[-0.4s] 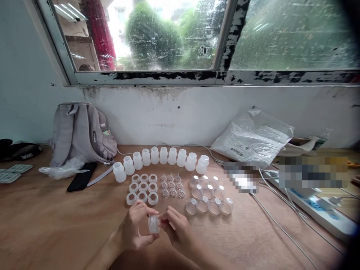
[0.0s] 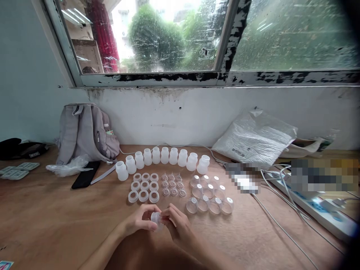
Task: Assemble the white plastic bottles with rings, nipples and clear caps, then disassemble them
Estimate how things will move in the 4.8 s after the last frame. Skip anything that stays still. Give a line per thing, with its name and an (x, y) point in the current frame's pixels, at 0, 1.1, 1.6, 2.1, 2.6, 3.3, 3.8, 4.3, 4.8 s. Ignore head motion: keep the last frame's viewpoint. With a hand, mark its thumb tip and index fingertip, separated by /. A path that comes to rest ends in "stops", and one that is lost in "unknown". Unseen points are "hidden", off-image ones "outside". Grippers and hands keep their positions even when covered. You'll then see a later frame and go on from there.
white plastic screw ring: (155, 219) (126, 184) stops
white plastic screw ring: (154, 197) (154, 197) (154, 197) (154, 197) (154, 197) (154, 197) (153, 195) (155, 196) (168, 202)
clear silicone nipple: (160, 218) (167, 203) (167, 202) (167, 202) (167, 202) (167, 202) (167, 202) (167, 202) hidden
clear silicone nipple: (182, 193) (182, 193) (182, 193) (182, 193) (182, 193) (182, 193) (182, 193) (178, 194) (172, 202)
left hand: (157, 226)/(162, 220) (127, 187)/(125, 181) (147, 188)/(149, 182) (156, 199)/(157, 195) (155, 199)/(154, 199) (156, 201)/(155, 200) (156, 196)/(155, 198) (151, 189)/(155, 196) (169, 204)/(171, 198)
right hand: (165, 218)/(162, 222) (171, 206)/(166, 199) (189, 190)/(184, 187) (192, 192)/(192, 189) (204, 181)/(205, 175) (219, 178)/(217, 174) (181, 196)/(181, 183) (180, 198)/(174, 195) (176, 206)/(169, 194)

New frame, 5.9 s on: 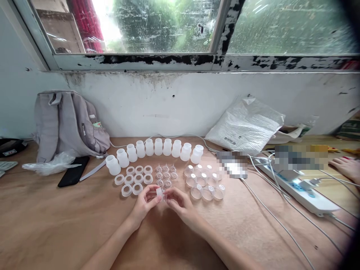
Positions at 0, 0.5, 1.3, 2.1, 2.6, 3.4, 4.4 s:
white plastic screw ring: (160, 194) (165, 197) (165, 201) (163, 202) (162, 202) (163, 201) (158, 206)
clear silicone nipple: (165, 196) (166, 199) (165, 201) (163, 200) (162, 201) (164, 198) (162, 203)
left hand: (161, 197)/(160, 189) (161, 197)/(165, 193) (163, 207)/(167, 197) (160, 198)/(162, 199) (162, 199)/(163, 200) (161, 203)/(163, 199) (160, 203)/(159, 202)
right hand: (169, 201)/(164, 197) (164, 201)/(166, 192) (167, 203)/(168, 199) (164, 196)/(166, 200) (164, 197)/(166, 201) (165, 202)/(166, 202) (165, 198)/(169, 203)

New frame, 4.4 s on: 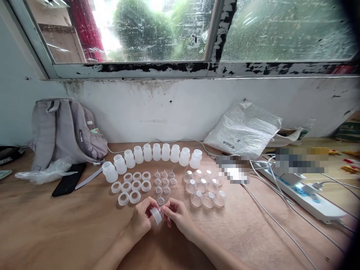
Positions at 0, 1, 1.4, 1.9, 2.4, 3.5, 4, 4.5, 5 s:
white plastic screw ring: (156, 215) (166, 202) (170, 194) (173, 188) (168, 193) (166, 197) (167, 198) (169, 201) (171, 207)
clear silicone nipple: (160, 211) (171, 199) (175, 194) (178, 188) (173, 193) (172, 196) (173, 197) (174, 199) (174, 202)
white plastic bottle: (110, 172) (108, 171) (130, 175) (157, 200) (153, 199) (152, 202) (153, 202) (155, 205) (157, 209)
left hand: (158, 211)/(156, 211) (116, 171)/(106, 170) (137, 179)/(125, 166) (157, 206)/(156, 192) (154, 204)/(155, 189) (151, 207)/(154, 191) (154, 209)/(156, 193) (153, 196)/(158, 200) (153, 207)/(159, 200)
right hand: (162, 206)/(167, 212) (173, 191)/(176, 202) (179, 190)/(179, 196) (182, 189)/(180, 187) (178, 192)/(176, 192) (176, 194)/(176, 200) (169, 201)/(169, 193) (174, 210)/(170, 199) (171, 196)/(176, 214)

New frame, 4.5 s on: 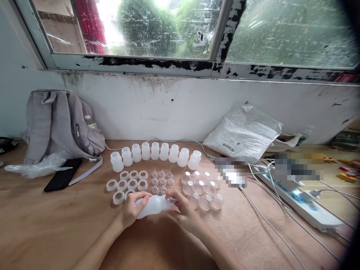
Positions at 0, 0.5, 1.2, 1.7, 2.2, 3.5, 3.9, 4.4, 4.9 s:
white plastic screw ring: (166, 202) (167, 209) (164, 207) (170, 200) (178, 206) (162, 192) (161, 191) (166, 196) (167, 196)
clear silicone nipple: (171, 201) (170, 203) (169, 207) (176, 197) (182, 202) (168, 189) (168, 188) (172, 194) (173, 194)
white plastic bottle: (151, 206) (153, 211) (149, 210) (156, 214) (167, 219) (150, 200) (148, 198) (152, 201) (152, 202)
clear plastic cap: (194, 201) (194, 201) (194, 201) (194, 201) (194, 201) (190, 203) (177, 178) (184, 186) (177, 193)
left hand: (150, 197)/(154, 200) (149, 208)/(155, 201) (144, 209)/(152, 199) (162, 217)/(166, 210) (174, 231)/(173, 211) (153, 206)/(151, 188) (154, 209)/(148, 188) (155, 208)/(152, 192) (155, 207)/(152, 193)
right hand: (171, 212)/(167, 200) (168, 197)/(172, 216) (168, 198)/(175, 213) (167, 204)/(169, 200) (172, 199)/(174, 202) (194, 206)/(190, 197) (181, 181)/(183, 179) (191, 186)/(188, 180) (181, 192)/(178, 185)

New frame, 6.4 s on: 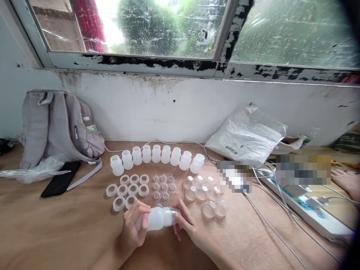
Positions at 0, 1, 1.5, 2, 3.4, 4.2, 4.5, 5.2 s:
white plastic screw ring: (168, 217) (160, 198) (90, 168) (102, 169) stops
white plastic screw ring: (130, 202) (130, 202) (130, 202) (130, 202) (150, 212) (158, 212) (158, 217) (164, 218)
clear silicone nipple: hidden hidden (158, 210) (158, 210) hidden (158, 214) (159, 217) (163, 217)
clear silicone nipple: (174, 217) (163, 190) (84, 163) (99, 163) stops
white plastic bottle: (152, 219) (153, 222) (101, 175) (104, 175) stops
clear plastic cap: (175, 217) (163, 190) (84, 163) (99, 163) stops
left hand: (146, 217)/(152, 215) (156, 228)/(165, 216) (108, 177)/(106, 171) (112, 177)/(102, 171) (158, 215)/(156, 204) (159, 221)/(160, 205) (162, 224)/(163, 212) (160, 207)/(162, 209)
right hand: (176, 212)/(174, 215) (182, 206)/(177, 203) (170, 215)/(168, 211) (171, 214)/(167, 210) (170, 207)/(170, 203) (167, 219)/(160, 216) (169, 210)/(163, 207) (167, 218)/(164, 214)

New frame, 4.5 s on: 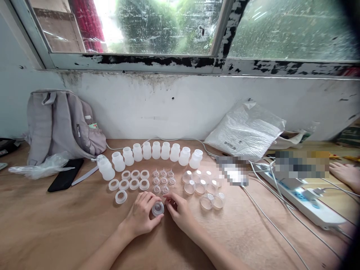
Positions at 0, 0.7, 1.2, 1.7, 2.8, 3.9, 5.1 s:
white plastic screw ring: (157, 208) (163, 209) (165, 207) (165, 209) (158, 204) (160, 203) (167, 191)
clear silicone nipple: (158, 208) (162, 208) (164, 206) (165, 208) (162, 205) (165, 205) (168, 195)
white plastic bottle: (118, 162) (118, 162) (118, 162) (118, 162) (118, 162) (117, 162) (155, 209)
left hand: (161, 214)/(162, 203) (159, 198)/(161, 201) (164, 220)/(168, 205) (163, 218)/(166, 205) (155, 201)/(160, 197) (131, 166)/(125, 155) (161, 212)/(161, 194)
right hand: (168, 202)/(163, 199) (165, 208)/(163, 206) (169, 207)/(170, 206) (169, 210)/(166, 205) (164, 203)/(165, 212) (168, 203)/(171, 211) (170, 198)/(169, 201)

